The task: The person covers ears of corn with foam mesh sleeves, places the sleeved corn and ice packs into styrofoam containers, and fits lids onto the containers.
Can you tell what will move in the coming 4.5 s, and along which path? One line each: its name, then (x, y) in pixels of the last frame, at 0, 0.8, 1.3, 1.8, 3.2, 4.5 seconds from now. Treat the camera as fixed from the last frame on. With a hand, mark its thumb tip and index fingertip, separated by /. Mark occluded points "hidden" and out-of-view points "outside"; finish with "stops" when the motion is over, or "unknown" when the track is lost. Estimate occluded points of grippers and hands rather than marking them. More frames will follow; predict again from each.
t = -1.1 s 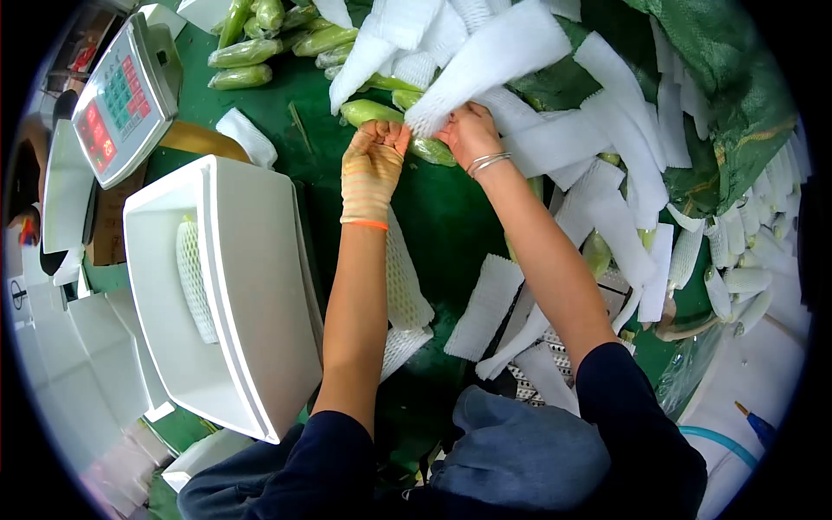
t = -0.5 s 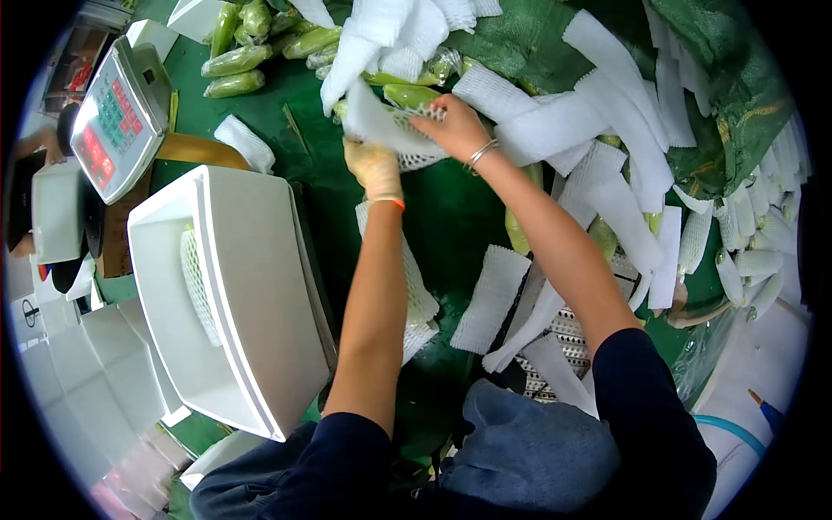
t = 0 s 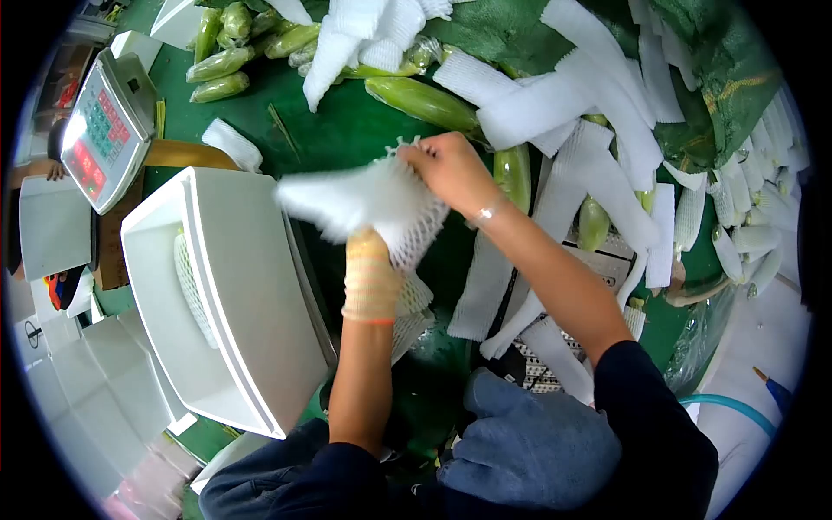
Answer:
green ear of corn: (360, 155) (444, 284) (465, 285) (465, 285) (467, 263) (536, 295)
white foam mesh sleeve: (367, 204) (445, 267) (464, 284) (464, 284) (467, 263) (536, 295)
green ear of corn: (422, 101) (422, 101) (422, 101) (411, 97) (388, 205) (386, 210)
white foam mesh sleeve: (481, 289) (504, 281) (545, 259) (447, 136) (387, 201) (386, 210)
green ear of corn: (593, 222) (593, 222) (593, 222) (593, 222) (593, 222) (587, 196)
white foam mesh sleeve: (515, 324) (515, 324) (515, 324) (515, 324) (515, 324) (591, 284)
left hand: (376, 203)/(386, 188) (429, 290)/(444, 263) (466, 311)/(439, 291) (430, 109)/(427, 117) (420, 236)/(369, 217) (586, 229)/(579, 211)
right hand: (404, 153)/(419, 168) (523, 251)/(532, 228) (465, 226)/(453, 215) (466, 90)/(469, 96) (463, 313)/(492, 256) (598, 240)/(594, 254)

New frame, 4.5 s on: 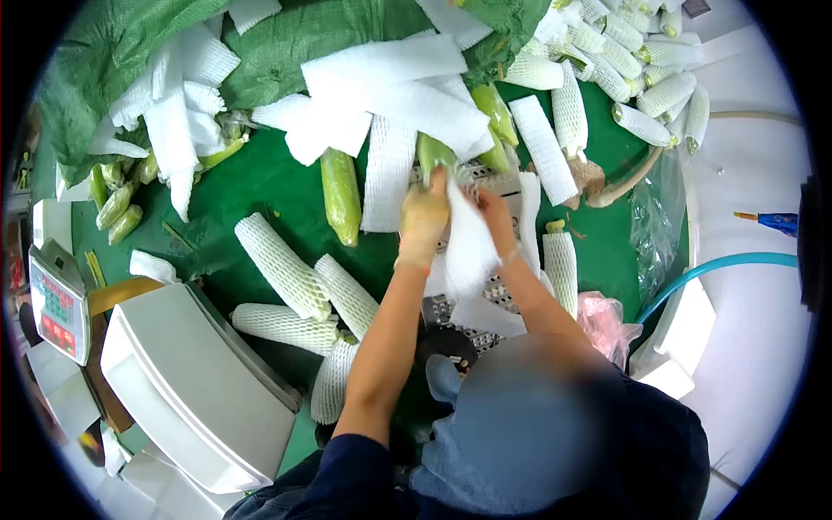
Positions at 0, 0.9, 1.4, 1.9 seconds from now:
green ear of corn: (435, 159) (369, 284) (317, 287) (319, 299)
white foam mesh sleeve: (468, 240) (368, 291) (315, 287) (319, 299)
bunch of white foam sleeves: (387, 99) (372, 144) (501, 287) (527, 319)
white foam mesh sleeve: (387, 175) (387, 175) (387, 175) (399, 214)
left hand: (447, 190)/(433, 177) (366, 327)/(373, 289) (350, 309)/(297, 309) (381, 226)/(374, 209)
right hand: (459, 195)/(469, 208) (414, 259)/(400, 231) (514, 295)/(510, 258) (414, 195)/(423, 166)

